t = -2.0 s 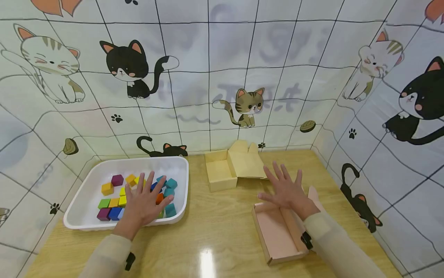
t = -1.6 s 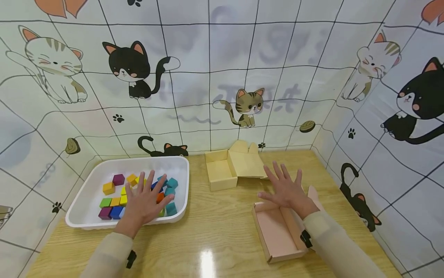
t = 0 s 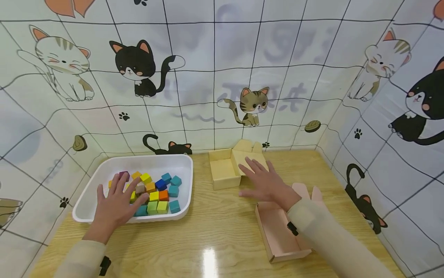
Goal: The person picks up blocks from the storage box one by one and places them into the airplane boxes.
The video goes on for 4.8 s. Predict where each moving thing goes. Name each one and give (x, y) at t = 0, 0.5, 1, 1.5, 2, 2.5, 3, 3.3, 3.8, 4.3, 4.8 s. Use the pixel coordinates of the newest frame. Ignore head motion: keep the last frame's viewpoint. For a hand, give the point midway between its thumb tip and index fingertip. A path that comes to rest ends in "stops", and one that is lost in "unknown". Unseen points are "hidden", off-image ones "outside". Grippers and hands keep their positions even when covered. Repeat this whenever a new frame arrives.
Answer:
teal block: (176, 181) (176, 181) (176, 181) (176, 181) (176, 181) (180, 188) (180, 188) (180, 185) (193, 165) (214, 160) (212, 160)
left hand: (145, 187) (125, 190) (112, 190) (110, 189) (116, 193) (118, 196) (120, 195) (119, 194) (121, 192) stops
right hand: (243, 179) (221, 184) (202, 187) (186, 182) (183, 183) (184, 187) (185, 188) (186, 184) (199, 166) (219, 161) (219, 161)

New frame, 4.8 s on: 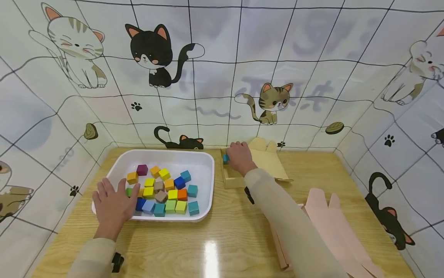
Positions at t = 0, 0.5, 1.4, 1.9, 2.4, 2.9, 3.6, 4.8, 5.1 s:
teal block: (192, 191) (192, 191) (192, 191) (192, 191) (192, 191) (192, 191) (191, 193) (211, 163) (228, 159)
right hand: (232, 159) (232, 159) (231, 156) (224, 154) (201, 175) (194, 189) (195, 193) (216, 162) (232, 159)

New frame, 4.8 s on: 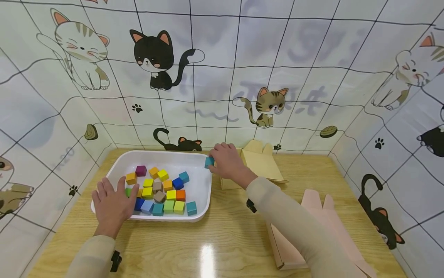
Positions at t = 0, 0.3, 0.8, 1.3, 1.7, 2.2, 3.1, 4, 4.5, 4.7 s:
teal block: (210, 161) (227, 158) (232, 163) (230, 163) (229, 162) (229, 161) hidden (230, 161) stops
right hand: (214, 163) (230, 161) (235, 164) (233, 163) (233, 162) (233, 159) (212, 171) (194, 208) stops

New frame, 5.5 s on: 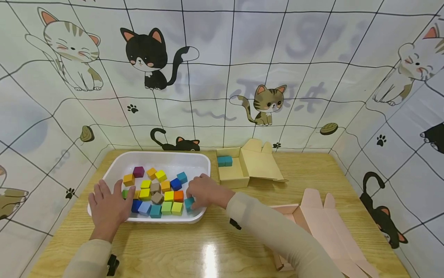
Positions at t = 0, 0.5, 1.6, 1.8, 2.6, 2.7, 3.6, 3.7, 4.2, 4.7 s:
teal block: (189, 205) (196, 187) (232, 156) (236, 156) (234, 159) stops
right hand: (193, 205) (199, 188) (237, 160) (241, 159) (240, 161) (240, 162) (241, 162) (241, 162) (240, 162) (244, 160)

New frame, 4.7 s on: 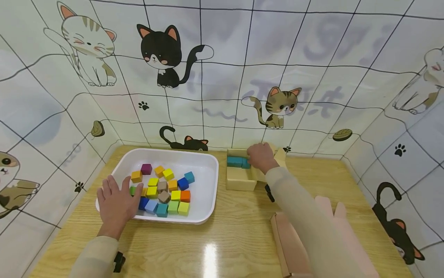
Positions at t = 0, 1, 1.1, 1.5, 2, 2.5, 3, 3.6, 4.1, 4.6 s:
red-orange block: (185, 196) (185, 196) (185, 196) (185, 196) (185, 196) (185, 196) (190, 195) (191, 191) (199, 176) (222, 158)
right hand: (252, 162) (207, 178) (202, 183) (191, 193) (190, 198) (186, 197) (193, 197) (196, 194) (204, 179) (226, 162)

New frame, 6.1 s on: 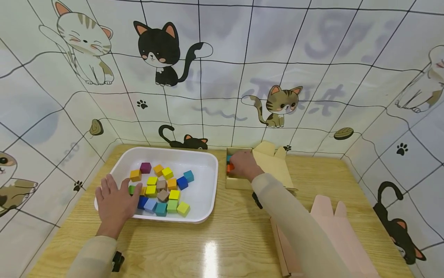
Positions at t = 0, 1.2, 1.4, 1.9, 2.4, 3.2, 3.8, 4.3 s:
yellow-green block: (183, 208) (183, 208) (183, 208) (183, 208) (183, 208) (184, 210) (188, 202) (194, 188)
right hand: (236, 172) (235, 165) (227, 162) (196, 198) (188, 209) (187, 212) (191, 204) (199, 190)

